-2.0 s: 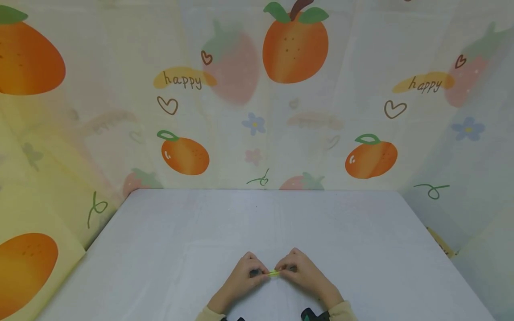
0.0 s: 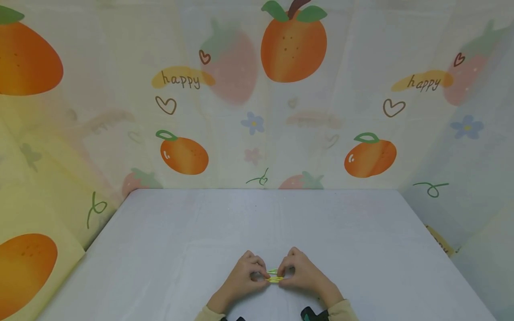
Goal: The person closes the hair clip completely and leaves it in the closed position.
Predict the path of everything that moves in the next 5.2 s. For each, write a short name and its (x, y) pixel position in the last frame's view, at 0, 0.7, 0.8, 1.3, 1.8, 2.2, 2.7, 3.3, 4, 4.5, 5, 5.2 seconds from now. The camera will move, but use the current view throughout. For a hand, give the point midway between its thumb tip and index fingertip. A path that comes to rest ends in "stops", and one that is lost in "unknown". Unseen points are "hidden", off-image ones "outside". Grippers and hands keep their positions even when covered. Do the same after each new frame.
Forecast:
left hand: (264, 279) (265, 280) (266, 280) (267, 281) (267, 281) (266, 280) (266, 279) (273, 271) (292, 265) stops
right hand: (273, 278) (274, 278) (275, 279) (275, 279) (279, 272) (290, 262) (299, 265) (300, 265) (301, 264) (299, 264) stops

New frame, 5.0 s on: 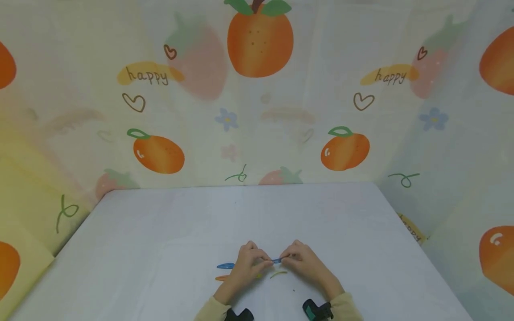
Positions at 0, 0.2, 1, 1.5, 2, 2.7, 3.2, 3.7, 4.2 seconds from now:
right hand: (275, 258) (272, 256) (274, 261) (280, 263) (280, 269) (281, 266) (278, 267) stops

